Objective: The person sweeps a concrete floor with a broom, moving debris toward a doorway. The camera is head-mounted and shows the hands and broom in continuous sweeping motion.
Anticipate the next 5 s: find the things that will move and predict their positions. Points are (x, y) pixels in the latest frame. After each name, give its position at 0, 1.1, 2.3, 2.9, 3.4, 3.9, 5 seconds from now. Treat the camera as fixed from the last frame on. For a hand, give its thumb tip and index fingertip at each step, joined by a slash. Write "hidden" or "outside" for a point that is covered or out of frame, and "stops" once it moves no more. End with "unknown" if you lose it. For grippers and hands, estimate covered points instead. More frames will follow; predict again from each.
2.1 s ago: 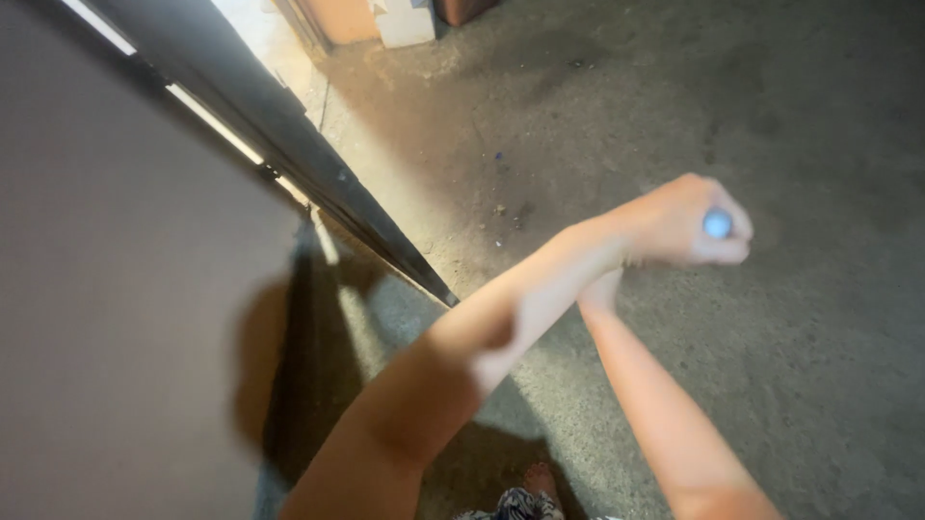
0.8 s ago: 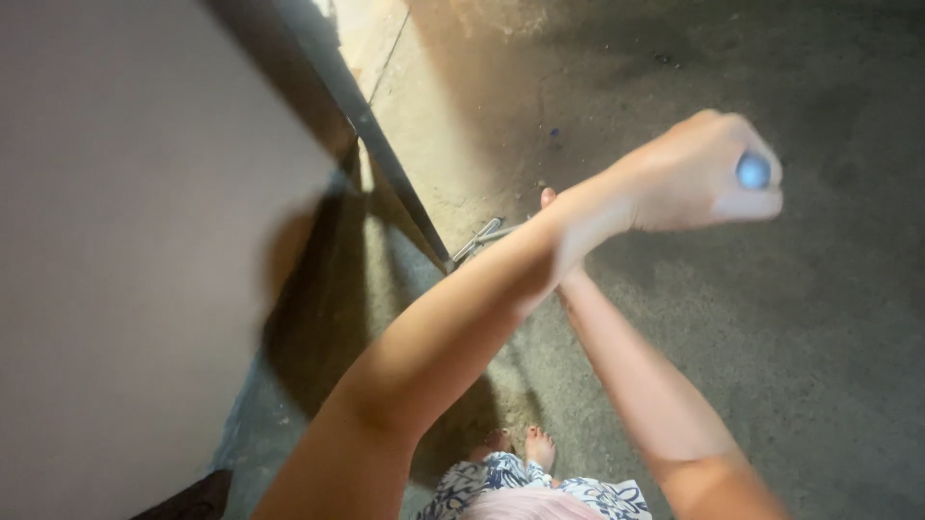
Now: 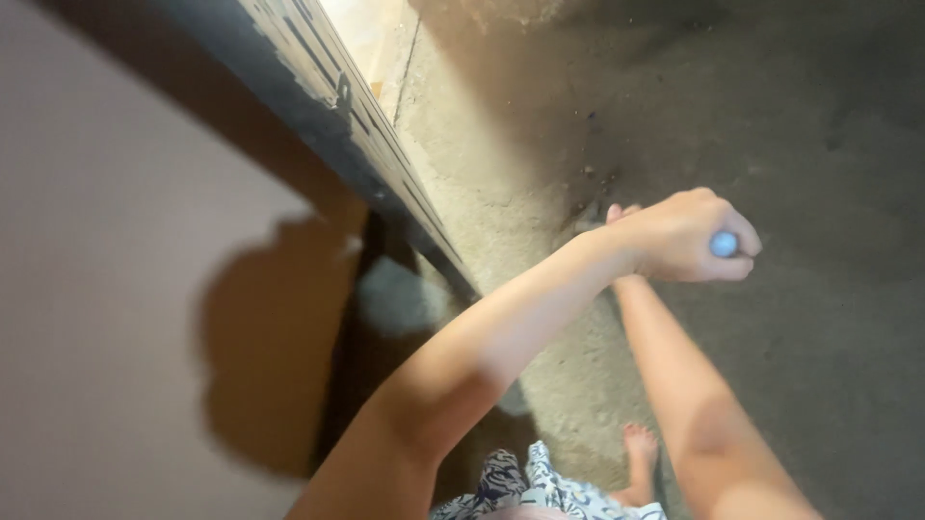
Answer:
broom with blue-capped handle: (724, 244) (723, 272) (729, 231) (793, 202) (764, 264) (873, 153) (813, 174)
left hand: (744, 263)/(726, 256) (715, 314)/(701, 301) (782, 257)/(789, 260) (850, 223)/(816, 223) (809, 268)/(808, 274) (907, 139)/(874, 152) (869, 137)/(837, 153)
right hand: (602, 210)/(608, 213) (585, 228)/(589, 235) (687, 296)/(694, 303) (660, 220)/(667, 218) (730, 302)/(747, 302) (734, 192)/(745, 169) (773, 198)/(784, 201)

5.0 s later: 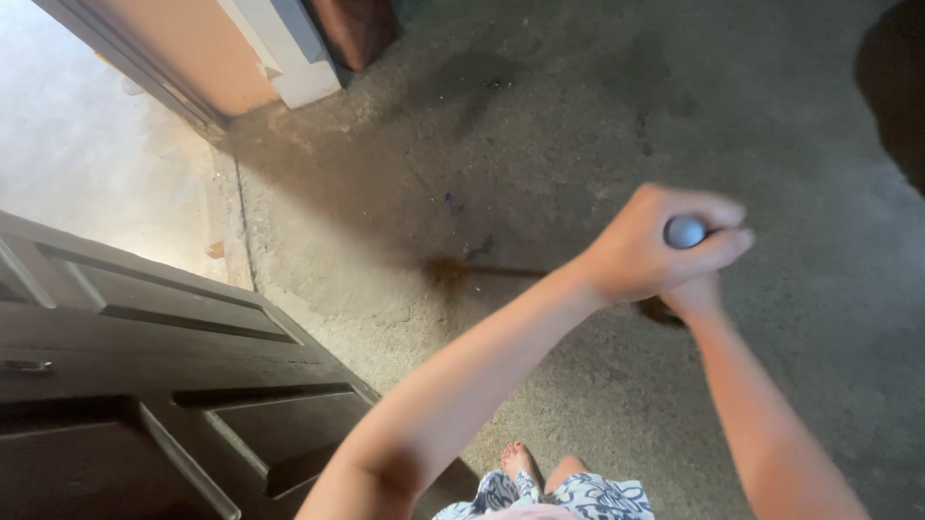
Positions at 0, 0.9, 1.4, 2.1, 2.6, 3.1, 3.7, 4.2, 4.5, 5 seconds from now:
broom with blue-capped handle: (684, 233) (696, 170) (703, 165) (685, 205) (625, 143) (564, 157) (557, 60) (493, 133) (524, 130) (536, 140)
left hand: (740, 246)/(715, 257) (767, 148)/(728, 162) (762, 147)/(748, 158) (733, 184)/(728, 183) (657, 108)/(634, 120) (581, 137)/(584, 136) (539, 31)/(523, 54) (506, 119)/(509, 123) (532, 103)/(522, 114) (554, 113)/(562, 119)
right hand: (652, 238)/(661, 235) (647, 193)/(649, 182) (651, 191)/(649, 179) (671, 229)/(674, 215) (525, 172)/(529, 170) (546, 218)/(553, 218) (514, 122)/(523, 130) (485, 205)/(488, 206) (465, 156)/(466, 152) (531, 222)/(539, 232)

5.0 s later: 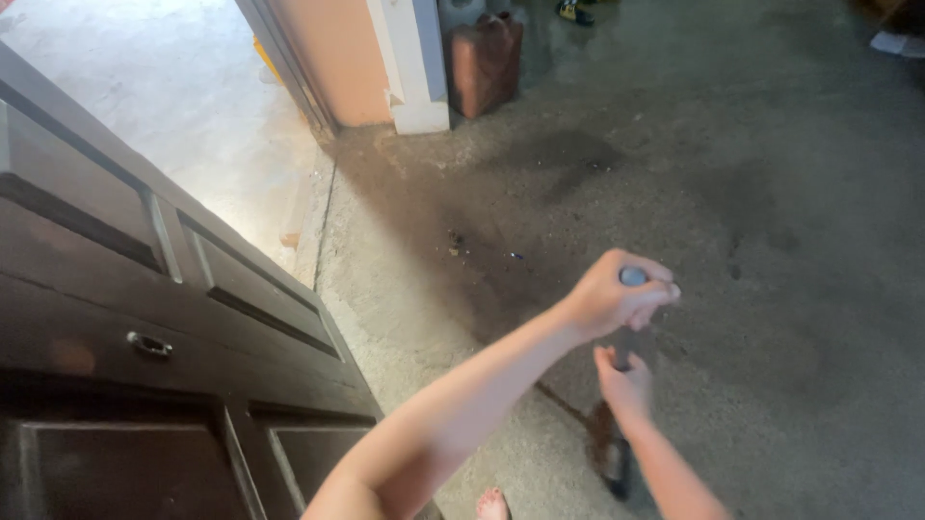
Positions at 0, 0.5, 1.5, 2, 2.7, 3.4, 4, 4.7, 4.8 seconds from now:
broom with blue-capped handle: (632, 277) (687, 235) (676, 204) (623, 257) (663, 273) (796, 241) (808, 275) (846, 278) (822, 283)
left hand: (675, 287)/(680, 293) (720, 247)/(696, 248) (689, 229)/(673, 230) (632, 269)/(620, 263) (702, 273)/(707, 273) (872, 255)/(858, 255) (889, 281)/(874, 277) (912, 276)/(896, 281) (874, 279)/(864, 281)
right hand: (597, 343)/(601, 353) (551, 230)/(559, 240) (543, 253)/(557, 255) (504, 254)/(508, 255) (649, 314)/(660, 317) (683, 288)/(697, 266) (701, 303)/(708, 302) (798, 303)/(812, 283) (781, 296)/(794, 280)

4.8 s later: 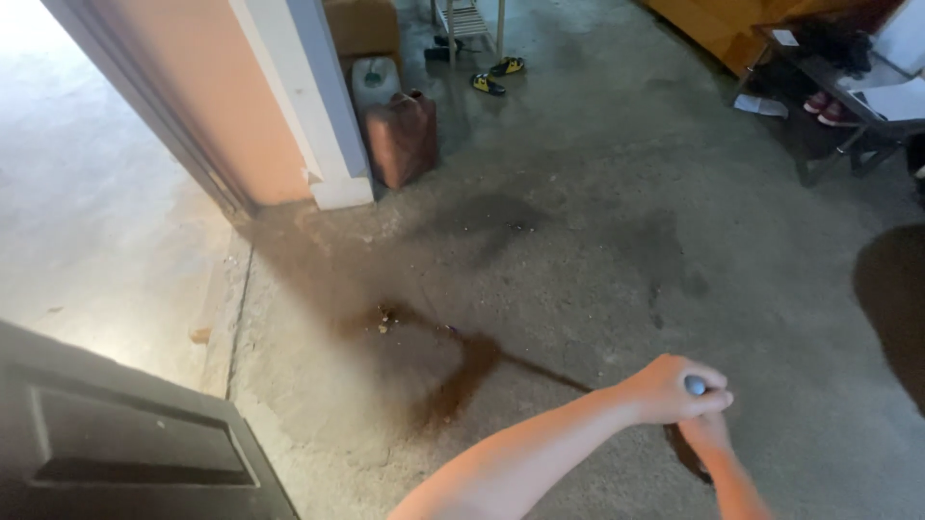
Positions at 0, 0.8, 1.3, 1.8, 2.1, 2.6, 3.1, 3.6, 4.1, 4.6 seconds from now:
broom with blue-capped handle: (695, 386) (612, 287) (570, 325) (557, 273) (616, 312) (646, 254) (701, 255) (685, 247) (729, 244) (676, 212)
left hand: (728, 399)/(723, 395) (626, 291)/(609, 302) (581, 324)/(581, 325) (562, 250)/(534, 256) (639, 298)/(636, 296) (685, 225)/(673, 231) (755, 221)/(734, 230) (732, 212)/(717, 223) (782, 205)/(766, 212) (715, 177)/(707, 183)
right hand: (670, 391)/(679, 371) (567, 311)/(575, 296) (550, 334)/(556, 324) (512, 301)/(516, 295) (621, 330)/(623, 318) (620, 307)/(621, 299) (688, 290)/(688, 286) (632, 263)/(637, 266) (689, 284)/(696, 279) (559, 256)/(573, 263)

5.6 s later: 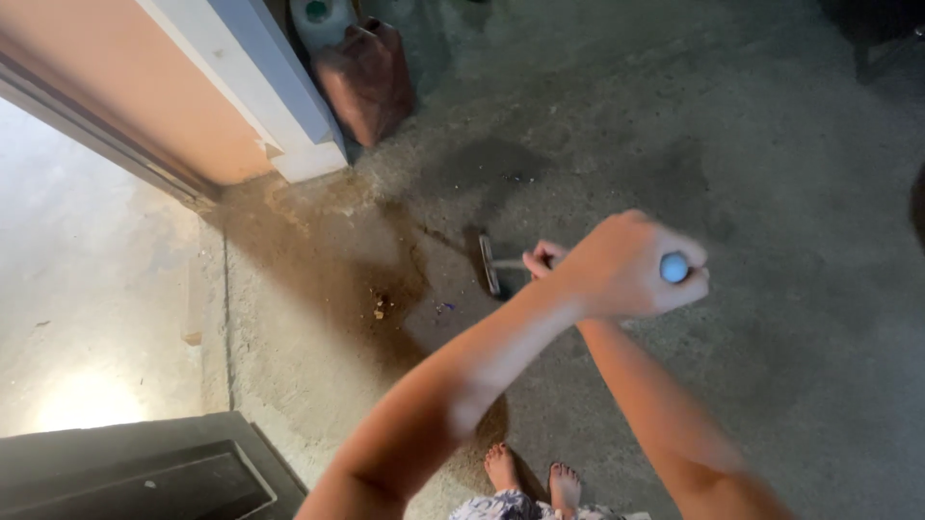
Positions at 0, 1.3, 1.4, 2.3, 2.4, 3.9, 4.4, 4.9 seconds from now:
broom with blue-capped handle: (673, 267) (707, 232) (702, 240) (823, 242) (826, 257) (849, 188) outside (849, 200)
left hand: (706, 276)/(678, 286) (751, 241)/(740, 246) (750, 249)/(748, 247) (918, 238)/(883, 250) (915, 252)/(903, 254) outside outside outside
right hand: (529, 259)/(543, 271) (630, 239)/(639, 234) (669, 253)/(678, 243) (756, 244)/(769, 237) (769, 251)/(782, 244) (702, 217)/(710, 224) (795, 212)/(807, 224) (744, 227)/(755, 239)

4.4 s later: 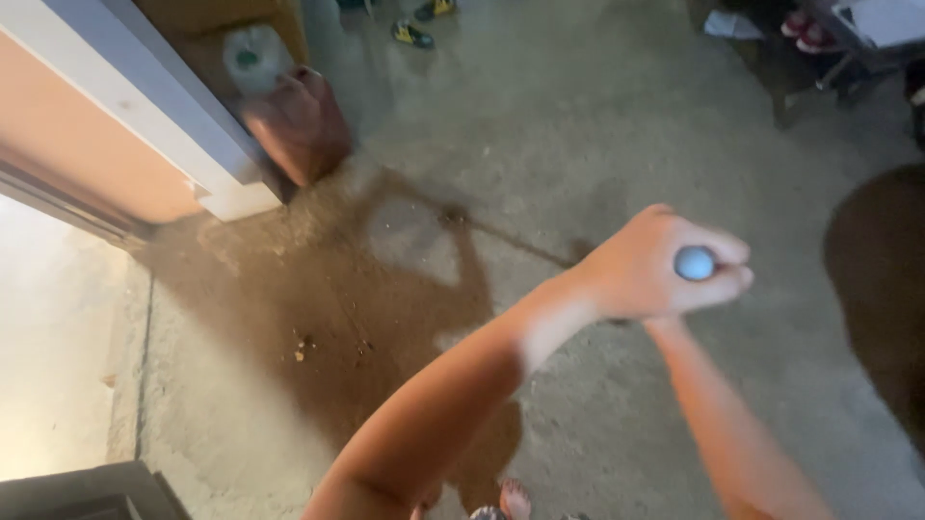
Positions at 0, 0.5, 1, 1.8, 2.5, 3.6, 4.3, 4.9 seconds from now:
broom with blue-capped handle: (695, 263) (639, 313) (617, 316) (594, 248) (554, 262) (499, 237) (484, 334) (397, 377)
left hand: (738, 286)/(725, 282) (664, 320)/(651, 336) (627, 320)/(602, 324) (569, 240)/(568, 253) (555, 255)/(552, 265) (460, 232)/(451, 245) (446, 366)/(446, 372) (309, 461)/(304, 467)
right hand: (622, 311)/(635, 323) (583, 322)/(595, 334) (544, 279)/(560, 290) (486, 266)/(497, 276) (582, 248)/(580, 236) (448, 259)/(455, 259) (522, 345)/(541, 348) (353, 396)/(367, 382)

